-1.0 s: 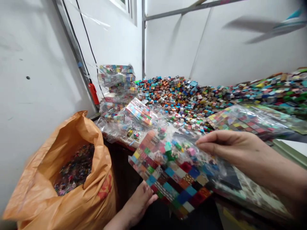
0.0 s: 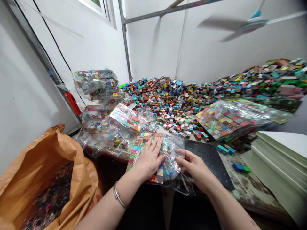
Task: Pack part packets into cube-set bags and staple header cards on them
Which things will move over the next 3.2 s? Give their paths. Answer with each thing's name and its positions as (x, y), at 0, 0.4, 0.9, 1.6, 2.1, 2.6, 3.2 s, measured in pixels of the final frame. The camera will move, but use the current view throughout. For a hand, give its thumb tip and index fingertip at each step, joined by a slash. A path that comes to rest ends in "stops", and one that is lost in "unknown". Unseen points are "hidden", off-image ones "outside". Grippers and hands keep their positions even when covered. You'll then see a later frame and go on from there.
right hand: (175, 156)/(175, 151) (176, 156)/(173, 150) (189, 151)/(180, 149) (171, 145)/(168, 140) (169, 143)/(169, 144) (168, 143)/(168, 144) (181, 143)/(184, 146)

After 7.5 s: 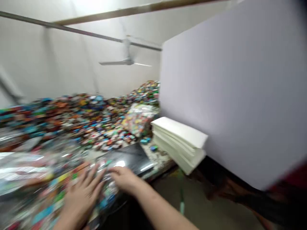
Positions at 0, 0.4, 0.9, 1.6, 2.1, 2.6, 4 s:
clear bag of colorful cubes with part packets: hidden (74, 205) (80, 202) (78, 203) (78, 202) (77, 203) (80, 202)

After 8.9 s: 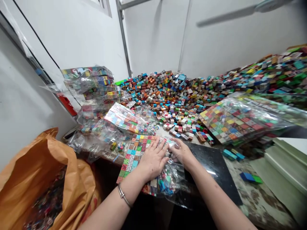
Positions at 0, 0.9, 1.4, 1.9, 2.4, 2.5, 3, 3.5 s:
clear bag of colorful cubes with part packets: (151, 166) (150, 165) (152, 166) (151, 166) (151, 167) (150, 166) (141, 170) outside
right hand: (168, 145)/(168, 140) (165, 165)/(161, 166) (183, 145)/(181, 146) (173, 147)/(177, 149) (173, 139)/(176, 144) (171, 136)/(175, 141) (166, 132)/(171, 137) (221, 214)/outside

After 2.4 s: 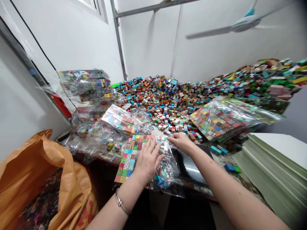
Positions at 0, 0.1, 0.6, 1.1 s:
clear bag of colorful cubes with part packets: (148, 164) (147, 163) (139, 165) (159, 222)
left hand: (163, 157)/(160, 144) (174, 190)/(165, 160) (155, 192)/(162, 180) (107, 199)/(120, 180)
right hand: (167, 137)/(170, 142) (166, 135)/(169, 139) (161, 130)/(165, 134) (202, 182)/(220, 198)

